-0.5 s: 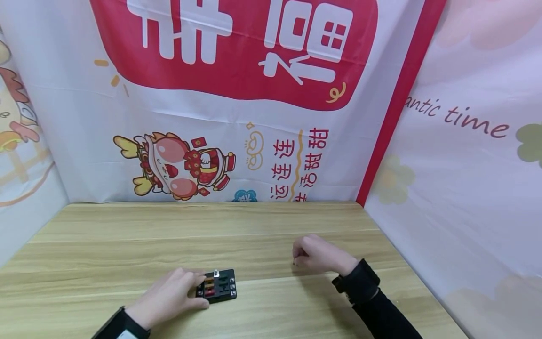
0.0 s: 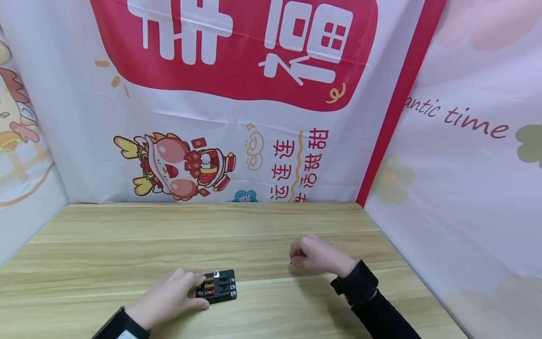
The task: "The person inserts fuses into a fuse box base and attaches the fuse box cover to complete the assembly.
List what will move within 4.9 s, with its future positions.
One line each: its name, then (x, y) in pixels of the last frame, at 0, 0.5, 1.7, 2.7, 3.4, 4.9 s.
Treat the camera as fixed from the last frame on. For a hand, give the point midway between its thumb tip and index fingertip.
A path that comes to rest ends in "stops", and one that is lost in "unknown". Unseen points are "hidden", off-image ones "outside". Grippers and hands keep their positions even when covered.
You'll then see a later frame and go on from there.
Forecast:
small orange blade fuse: (291, 262) (289, 262) (274, 271) (253, 275) (225, 286) hidden
right hand: (289, 260) (285, 261) (270, 269) (251, 273) (224, 287) (221, 290)

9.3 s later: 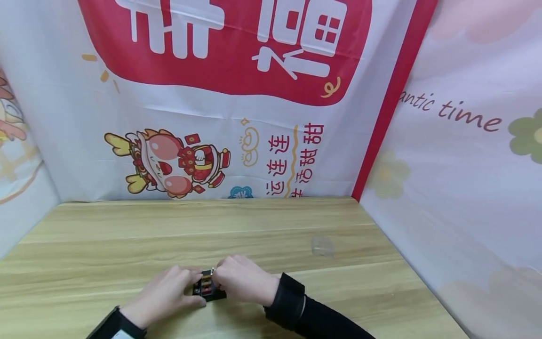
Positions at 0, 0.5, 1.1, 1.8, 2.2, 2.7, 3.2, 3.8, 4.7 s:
right hand: (219, 285) (218, 285) (220, 285) (218, 284) (217, 285) (224, 275) (245, 262) (277, 249) (315, 242)

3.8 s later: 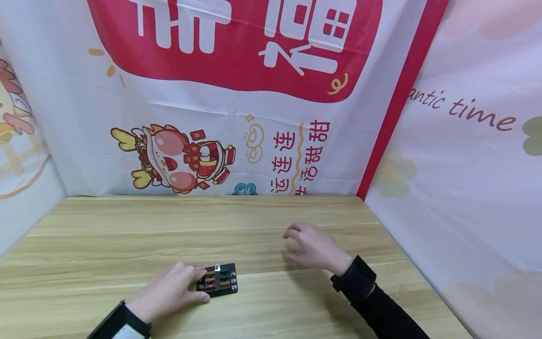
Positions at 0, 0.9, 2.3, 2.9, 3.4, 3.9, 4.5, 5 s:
clear plastic fuse box cover: (326, 244) (326, 244) (325, 244) (325, 243) (321, 241) (312, 237) (297, 240) (286, 245)
left hand: (207, 288) (207, 288) (206, 289) (206, 282) (206, 279) (207, 278) (209, 270) (211, 265)
right hand: (281, 247) (320, 241) (327, 247) (325, 244) (321, 240) (310, 237) (298, 241) (285, 245)

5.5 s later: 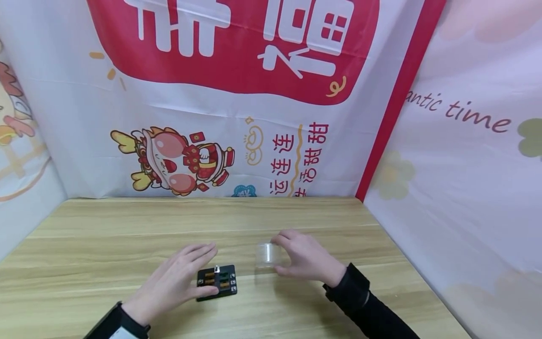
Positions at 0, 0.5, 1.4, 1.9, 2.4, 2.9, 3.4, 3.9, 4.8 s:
clear plastic fuse box cover: (268, 255) (249, 261) (225, 269) (217, 276) (216, 280) stops
left hand: (215, 268) (216, 268) (215, 270) (209, 276) (207, 281) (208, 286) stops
right hand: (269, 254) (250, 260) (227, 268) (221, 276) (219, 280) (219, 282) stops

